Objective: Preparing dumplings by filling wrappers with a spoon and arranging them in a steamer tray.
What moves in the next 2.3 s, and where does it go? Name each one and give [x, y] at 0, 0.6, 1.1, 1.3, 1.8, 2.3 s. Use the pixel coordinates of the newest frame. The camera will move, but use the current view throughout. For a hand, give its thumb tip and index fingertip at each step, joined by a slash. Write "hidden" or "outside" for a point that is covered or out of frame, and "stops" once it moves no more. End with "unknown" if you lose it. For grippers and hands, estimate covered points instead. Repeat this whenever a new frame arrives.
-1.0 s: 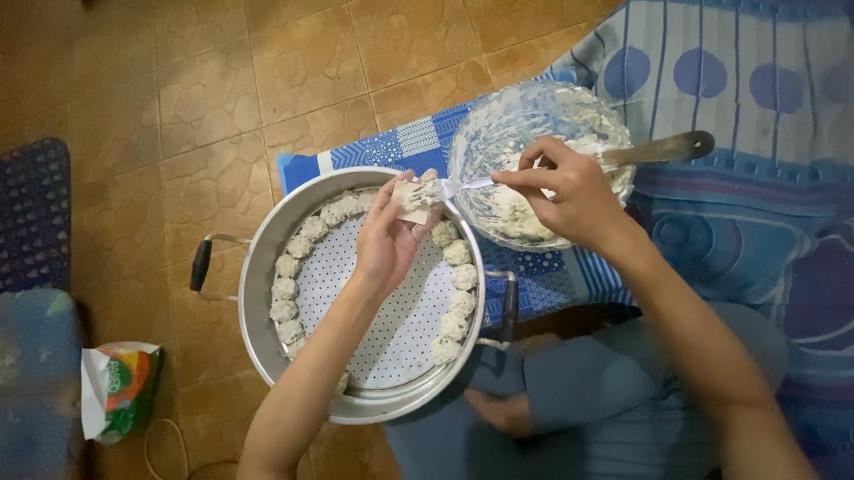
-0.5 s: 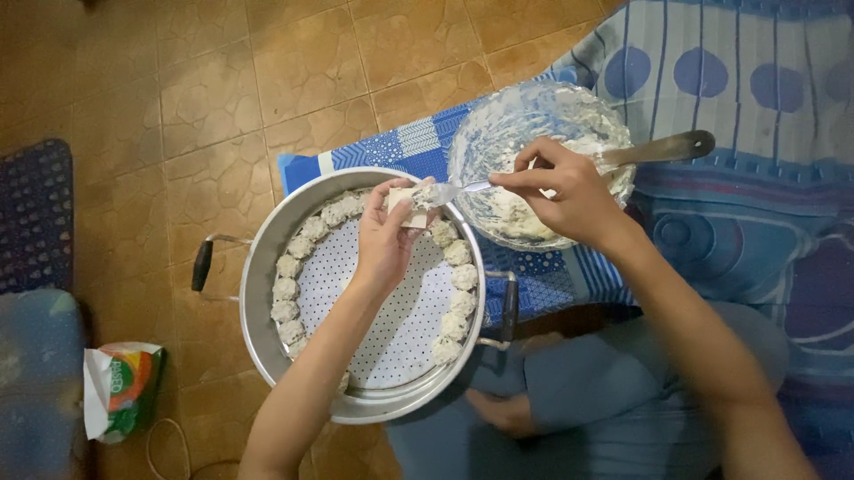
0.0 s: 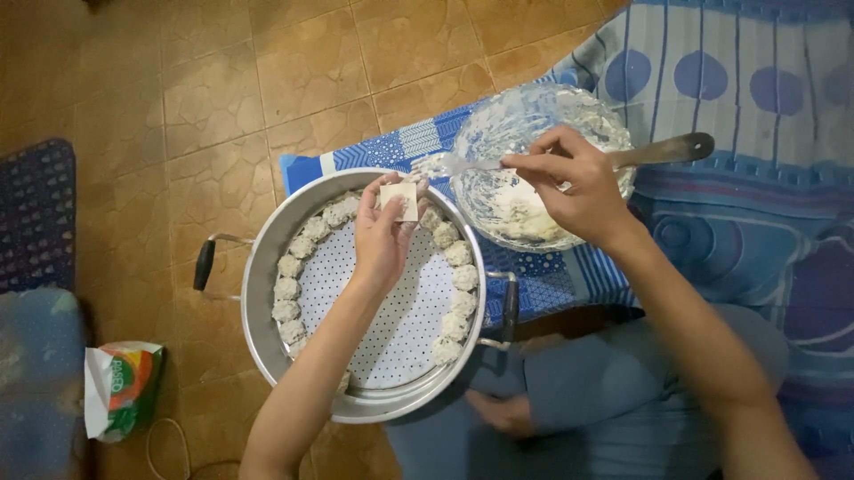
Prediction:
small white plastic fork: [475, 165] [465, 184] [454, 194] [452, 195] [455, 181] [489, 154]
right hand: [518, 166]/[503, 162] [507, 177]/[493, 177] [495, 190]/[481, 190] [492, 193]/[476, 193] [503, 178]/[487, 175] [536, 161]/[522, 148]

